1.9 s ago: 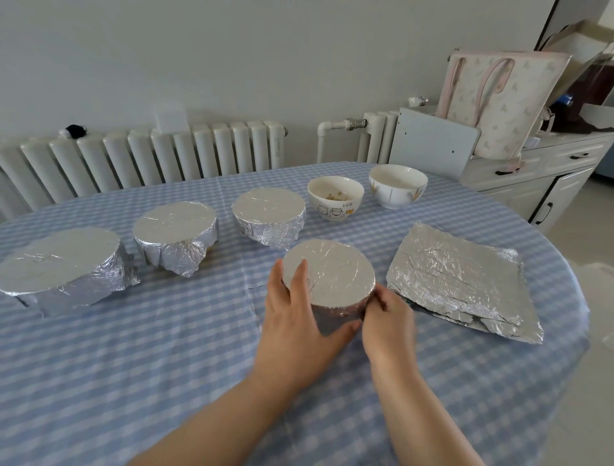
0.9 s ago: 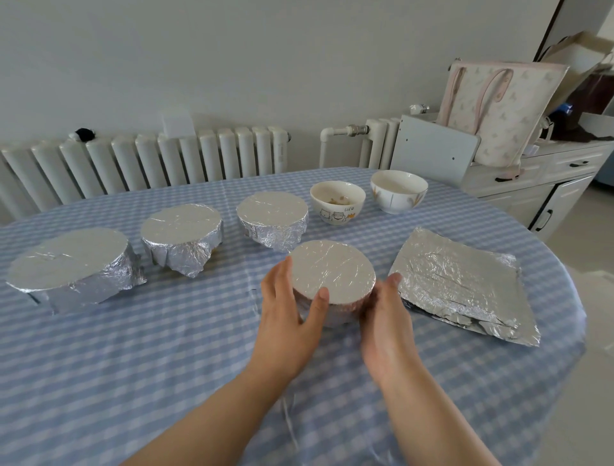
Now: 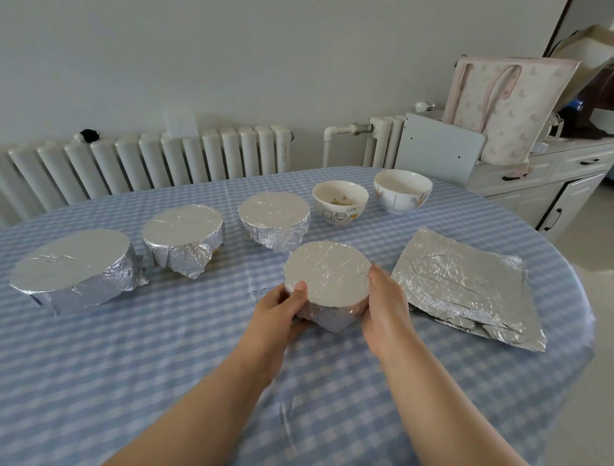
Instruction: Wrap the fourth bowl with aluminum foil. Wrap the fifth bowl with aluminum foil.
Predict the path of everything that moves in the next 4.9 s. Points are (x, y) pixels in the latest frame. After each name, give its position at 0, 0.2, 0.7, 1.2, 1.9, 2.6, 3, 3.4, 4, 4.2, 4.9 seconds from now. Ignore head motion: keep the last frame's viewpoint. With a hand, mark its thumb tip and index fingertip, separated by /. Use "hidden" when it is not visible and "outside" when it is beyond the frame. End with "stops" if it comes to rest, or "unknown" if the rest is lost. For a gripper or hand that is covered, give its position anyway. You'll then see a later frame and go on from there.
foil-covered bowl: (328, 283) (331, 283) (331, 281) (330, 280) (361, 227) (347, 208) stops
white cartoon-printed bowl with yellow food: (340, 202) (340, 202) (340, 202) (341, 199) (429, 181) (366, 279) (339, 298) (339, 298) (337, 298) (337, 299) hidden
aluminum foil sheet: (468, 284) (468, 284) (468, 284) (468, 284) (468, 284) (468, 284) (468, 284) (468, 284) (449, 267) (386, 231) (344, 301)
left hand: (304, 284)/(315, 292) (305, 284)/(313, 288) (302, 290)/(310, 284) (308, 293)/(309, 283) (355, 237)/(350, 238) (312, 228)/(330, 237) (304, 264)/(313, 259) (301, 266)/(310, 256) (303, 262)/(316, 266) (297, 260)/(307, 262) (240, 224)/(245, 206)
right hand: (362, 267)/(346, 262) (384, 258)/(359, 262) (358, 203)/(357, 219) (347, 205)/(354, 210) (443, 195)/(435, 204) (390, 289)/(381, 293) (371, 298)/(365, 305) (405, 312)/(416, 269) (437, 274)/(431, 271) (400, 269)/(390, 245) (383, 252)/(372, 232)

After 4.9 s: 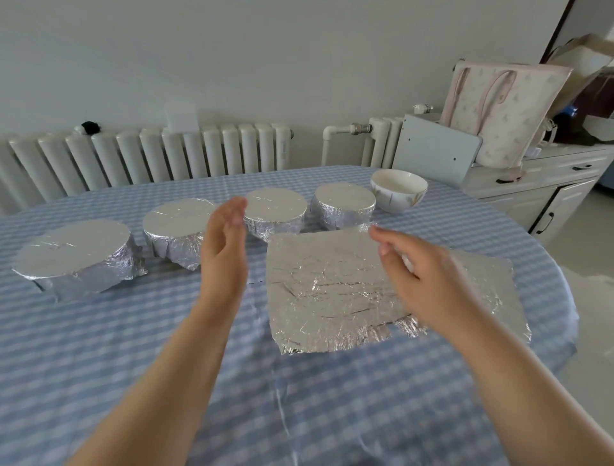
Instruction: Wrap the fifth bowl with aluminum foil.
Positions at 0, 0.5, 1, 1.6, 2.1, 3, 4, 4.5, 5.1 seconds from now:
white cartoon-printed bowl with yellow food: hidden hidden hidden hidden hidden (332, 295) (334, 302) (335, 304) (340, 308)
aluminum foil sheet: (338, 288) (332, 296) (332, 298) (332, 305) (334, 304) (331, 289) (333, 295) (333, 296) (340, 300)
left hand: (240, 216)/(245, 199) (338, 281)/(334, 246) (346, 284)/(337, 250) (352, 327)/(335, 250) (352, 330)/(339, 247) (322, 339)/(321, 238) (333, 343)/(292, 255) (346, 342)/(304, 262) (337, 279)/(337, 262)
right hand: (377, 245)/(367, 227) (340, 277)/(339, 244) (344, 277)/(337, 245) (340, 277)/(337, 250) (332, 280)/(334, 241) (332, 331)/(365, 248) (343, 335)/(358, 251) (348, 337)/(354, 250) (364, 302)/(366, 269)

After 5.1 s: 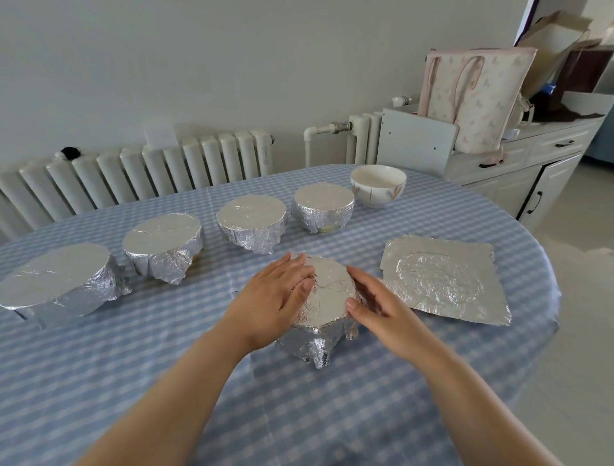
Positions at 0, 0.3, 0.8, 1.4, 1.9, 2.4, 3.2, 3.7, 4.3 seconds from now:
white cartoon-printed bowl with yellow food: (318, 308) (318, 310) (321, 310) (320, 309) (321, 310) (322, 308) (318, 300) stops
aluminum foil sheet: (320, 301) (321, 301) (324, 300) (324, 300) (324, 300) (325, 299) (320, 287) stops
left hand: (310, 281)/(314, 263) (306, 280)/(313, 268) (307, 280)/(314, 267) (305, 279)/(314, 268) (306, 280)/(314, 268) (308, 281)/(315, 271) (329, 285)/(300, 255) (334, 322)/(294, 254) (332, 322)/(297, 259)
right hand: (339, 301)/(343, 268) (349, 308)/(347, 270) (357, 311)/(354, 294) (353, 311)/(363, 291) (354, 310)/(353, 302) (362, 313)/(349, 300) (320, 308)/(327, 274) (343, 321)/(354, 296) (348, 302)/(352, 295)

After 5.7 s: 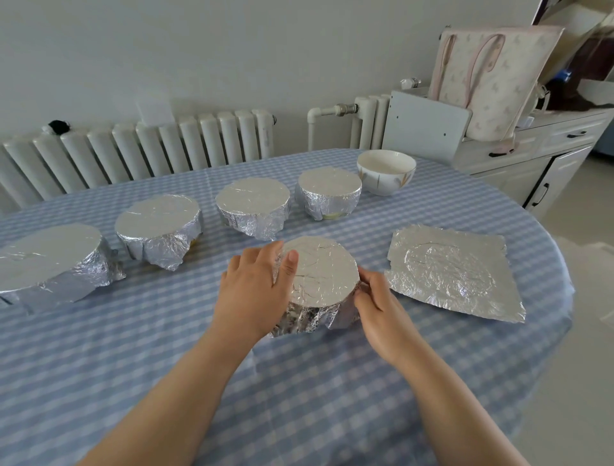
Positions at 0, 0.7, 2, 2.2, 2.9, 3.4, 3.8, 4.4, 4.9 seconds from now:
white cartoon-printed bowl with yellow food: (318, 284) (313, 286) (315, 281) (311, 278) (304, 273) (307, 274) (316, 279) stops
aluminum foil sheet: (319, 277) (315, 278) (317, 270) (313, 269) (306, 264) (309, 264) (319, 270) stops
left hand: (298, 252)/(281, 240) (318, 279)/(300, 242) (315, 274)/(298, 246) (307, 269)/(293, 247) (292, 261)/(287, 247) (297, 267)/(293, 249) (318, 277)/(303, 248) stops
right hand: (356, 289)/(349, 269) (344, 271)/(344, 243) (350, 257)/(346, 268) (348, 253)/(343, 265) (336, 261)/(332, 256) (339, 267)/(343, 271) (356, 261)/(347, 279) (354, 260)/(349, 280) (342, 247)/(349, 273)

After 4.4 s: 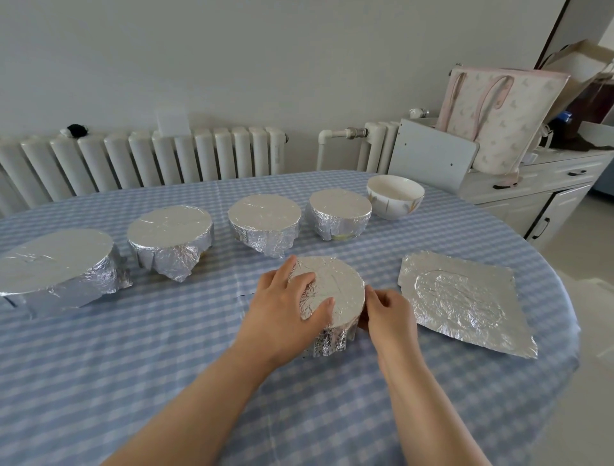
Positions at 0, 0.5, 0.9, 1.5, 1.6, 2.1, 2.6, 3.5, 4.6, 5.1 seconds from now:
white cartoon-printed bowl with yellow food: (328, 303) (327, 303) (326, 304) (326, 303) (327, 302) (326, 301) (319, 314) (315, 314) (310, 320) (318, 322)
aluminum foil sheet: (331, 294) (328, 294) (327, 294) (326, 295) (327, 295) (326, 294) (321, 306) (315, 305) (310, 311) (319, 313)
left hand: (330, 301)/(314, 269) (330, 303)/(313, 270) (330, 304)/(313, 271) (350, 337)/(311, 263) (352, 335)/(311, 263) (351, 335)/(312, 264) (312, 294)/(288, 251) (282, 275)/(296, 260) (283, 271)/(302, 261) (300, 297)/(285, 265)
right hand: (364, 284)/(358, 304) (354, 271)/(359, 297) (347, 261)/(346, 236) (344, 268)/(330, 260) (343, 267)/(330, 259) (343, 267)/(328, 259) (365, 248)/(344, 252) (350, 290)/(337, 274) (336, 279)/(335, 261) (335, 272)/(320, 263)

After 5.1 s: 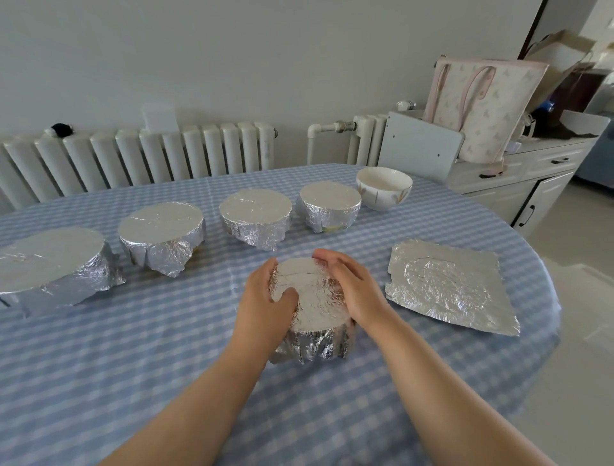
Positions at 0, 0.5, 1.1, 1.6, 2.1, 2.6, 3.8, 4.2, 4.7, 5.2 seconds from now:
left hand: (292, 286)/(277, 256) (293, 283)/(278, 254) (291, 285)/(280, 255) (299, 285)/(276, 256) (307, 260)/(288, 239) (287, 268)/(288, 250) (284, 274)/(274, 256) (314, 278)/(299, 247) (324, 337)/(295, 251) (327, 333)/(296, 250)
right hand: (325, 260)/(311, 253) (356, 279)/(340, 277) (346, 296)/(342, 284) (353, 271)/(339, 283) (357, 269)/(342, 262) (364, 274)/(346, 274) (358, 265)/(349, 269) (353, 274)/(338, 267) (355, 275)/(341, 290) (348, 280)/(338, 283)

